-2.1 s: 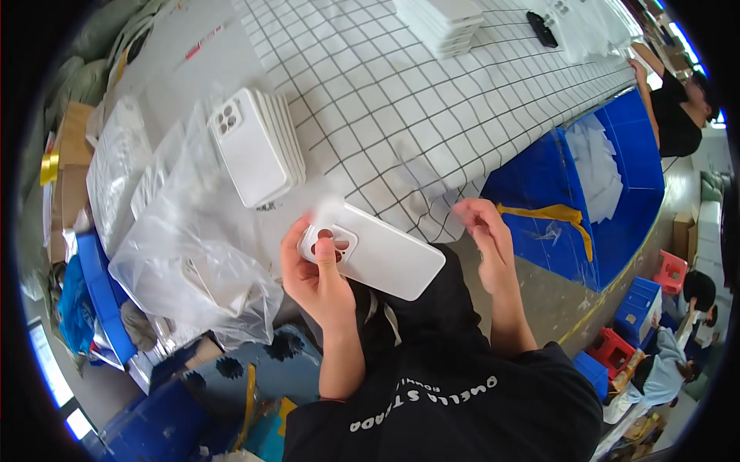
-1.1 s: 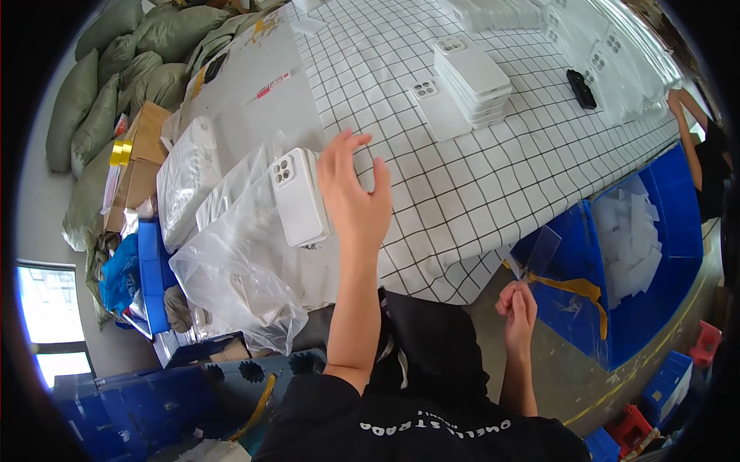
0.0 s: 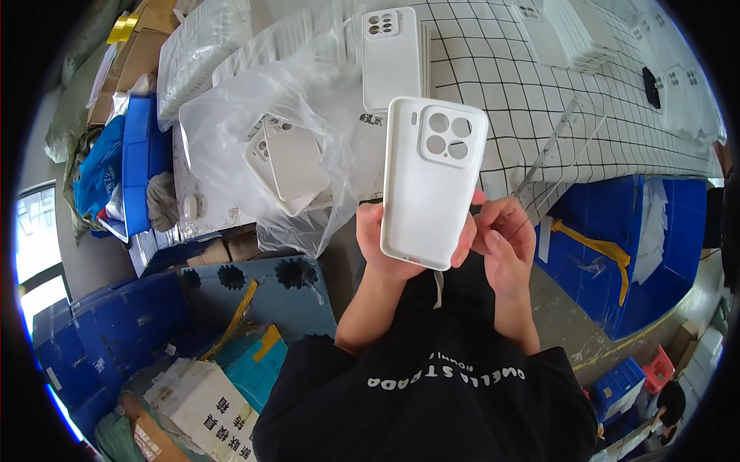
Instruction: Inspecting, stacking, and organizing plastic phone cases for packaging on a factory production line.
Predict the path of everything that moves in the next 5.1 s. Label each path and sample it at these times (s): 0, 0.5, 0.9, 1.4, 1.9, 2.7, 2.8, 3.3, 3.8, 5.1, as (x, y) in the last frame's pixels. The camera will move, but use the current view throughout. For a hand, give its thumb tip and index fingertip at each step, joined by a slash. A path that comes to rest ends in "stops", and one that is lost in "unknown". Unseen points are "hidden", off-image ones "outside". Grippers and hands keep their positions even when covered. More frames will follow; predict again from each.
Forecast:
clear plastic triangular ruler: (557, 156) (577, 159) (548, 147) (488, 155) (464, 194) (443, 198) (442, 193) (551, 193) (545, 201) (536, 216)
white phone case: (432, 182) (431, 175) (471, 178) (462, 200) (454, 177) (435, 175) (436, 171) (522, 66) (527, 32) (525, 35)
left hand: (366, 203)/(465, 170) (355, 187)/(457, 160) (486, 216)/(440, 146) (438, 180)/(433, 139) (412, 175)/(401, 139) (371, 170)/(364, 136) (368, 165)/(361, 133) (498, 30)/(477, 19) (522, 21)/(500, 9) (522, 33)/(497, 10)
right hand: (489, 231)/(489, 222) (502, 231)/(502, 213) (490, 211)/(490, 189) (491, 206)/(493, 179) (494, 217)/(496, 190) (509, 216)/(514, 204) (510, 213)/(516, 201) (544, 245)/(543, 233) (547, 249)/(549, 242) (539, 252)/(546, 244)

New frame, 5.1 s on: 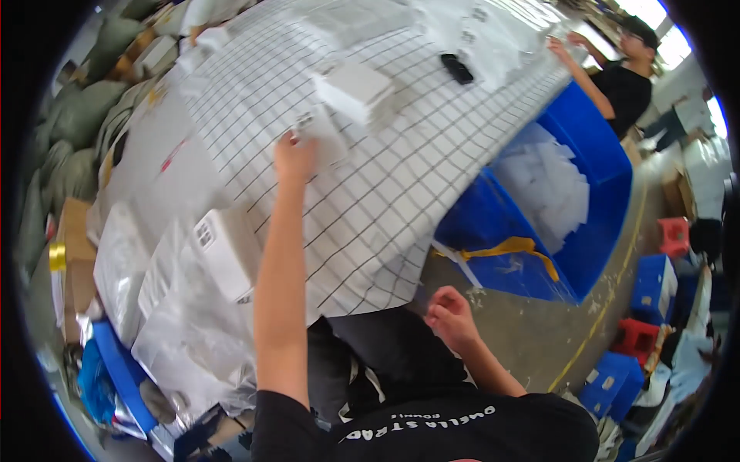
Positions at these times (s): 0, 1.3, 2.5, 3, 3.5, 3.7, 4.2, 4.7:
clear plastic triangular ruler: (412, 283) (362, 272) (345, 258) (324, 300) (326, 331) (311, 334) (365, 294) (434, 249)
white phone case: (222, 254) (222, 254) (299, 323) (302, 331) (300, 332) (281, 339) (297, 328) (315, 136)
left hand: (314, 140)/(290, 132) (243, 257)/(204, 247) (325, 346)/(269, 311) (281, 333)/(253, 313) (266, 339)/(258, 321) (247, 344)/(242, 326) (254, 333)/(246, 315) (279, 132)/(275, 133)
right hand: (434, 307)/(437, 297) (376, 340)/(373, 326) (339, 342)/(338, 318) (360, 330)/(350, 304) (360, 338)/(351, 318) (366, 330)/(362, 308) (380, 313)/(379, 303) (420, 311)/(423, 294)

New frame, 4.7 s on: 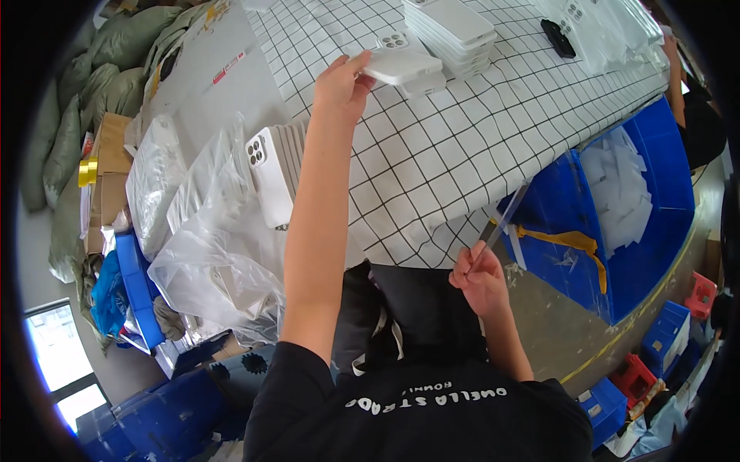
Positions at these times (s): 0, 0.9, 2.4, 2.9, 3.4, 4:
clear plastic triangular ruler: (504, 219) (518, 220) (446, 229) (441, 230) (456, 227) (455, 227)
white phone case: (271, 177) (271, 177) (240, 202) (273, 172) (286, 175) (280, 176)
left hand: (359, 52)/(352, 55) (406, 65)/(387, 56) (249, 216)/(232, 202) (295, 182)/(272, 178) (308, 183)/(280, 193) (309, 183)/(269, 183)
right hand: (471, 281)/(479, 264) (485, 271)/(493, 258) (431, 299)/(431, 285) (421, 304)/(420, 291) (434, 302)/(432, 288) (435, 299)/(434, 286)

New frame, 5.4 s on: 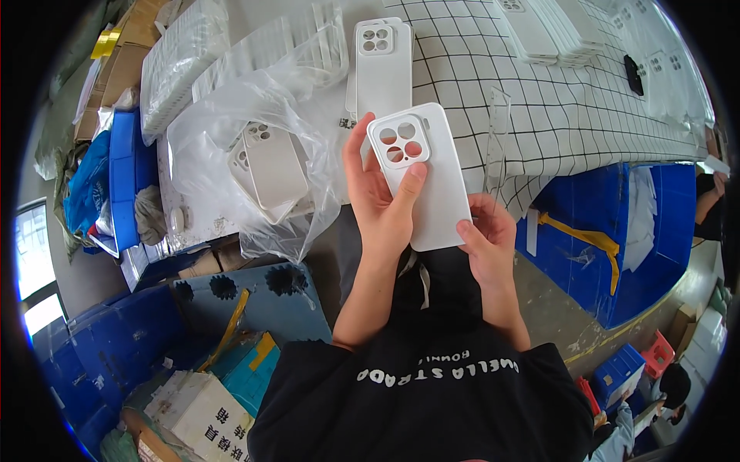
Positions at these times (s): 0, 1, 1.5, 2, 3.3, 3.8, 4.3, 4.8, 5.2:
clear plastic triangular ruler: (498, 144) (428, 178) (419, 182) (426, 183) (589, 169) (580, 176) (595, 145) (577, 43) (575, 38)
white phone case: (422, 177) (429, 166) (414, 161) (421, 162) (497, 21) (514, 27) (504, 24) (523, 28) (524, 24)
left hand: (425, 162)/(364, 117) (380, 154)/(373, 124) (345, 149)/(343, 125) (356, 151)/(352, 125) outside (507, 13)/(487, 6) (499, 11)/outside (521, 22)/(492, 7) (540, 50)/(505, 11)
right hand: (455, 220)/(458, 204) (457, 214)/(459, 188) (489, 206)/(494, 194) (493, 202)/(491, 197) (537, 186)/(545, 176) (533, 199)/(541, 186) (558, 173)/(553, 158) (558, 71)/(539, 68) (559, 66)/(545, 51)

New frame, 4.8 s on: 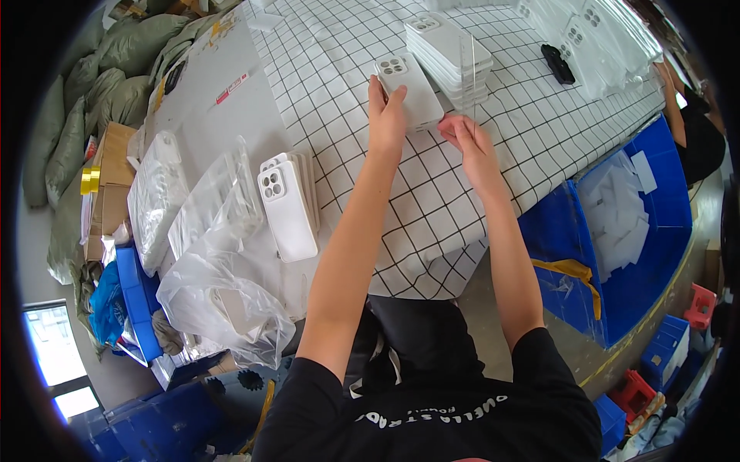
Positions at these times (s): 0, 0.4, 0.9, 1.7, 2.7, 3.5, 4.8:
clear plastic triangular ruler: (467, 75) (462, 71) (459, 71) (456, 69) (456, 219) (393, 252) (364, 290)
white phone case: (288, 210) (288, 210) (288, 210) (288, 210) (299, 253) (338, 296) (341, 285)
left hand: (402, 88)/(378, 80) (429, 109)/(388, 80) (431, 125)/(396, 84) (436, 122)/(393, 83) (292, 254)/(269, 218) (313, 289)/(288, 261) (304, 290)/(297, 267)
right hand: (458, 120)/(439, 126) (455, 115)/(439, 103) (455, 114)/(437, 105) (455, 108)/(442, 96) (416, 284)/(404, 267) (366, 323)/(371, 285) (389, 309)/(378, 293)

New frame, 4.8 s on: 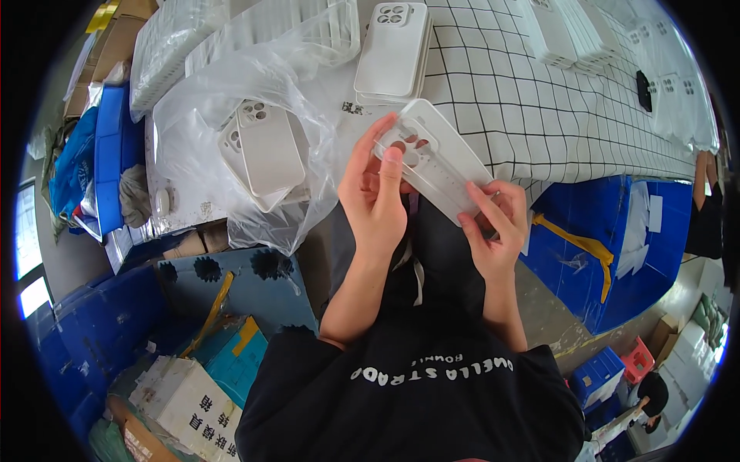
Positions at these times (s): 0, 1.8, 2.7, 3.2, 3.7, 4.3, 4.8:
clear plastic triangular ruler: (449, 179) hidden (559, 156) (555, 157) (518, 162) (537, 172) (523, 172)
white phone case: (439, 162) (516, 2) (552, 27) (546, 23) (552, 26) stops
white phone case: (391, 50) (391, 50) (391, 50) (391, 50) (386, 40) (387, 149) (369, 192)
left hand: (390, 151)/(385, 122) outside (542, 33)/(531, 14) (546, 60)/(537, 21) (412, 77)/(383, 46) (372, 193)/(368, 125) (361, 220)/(388, 148)

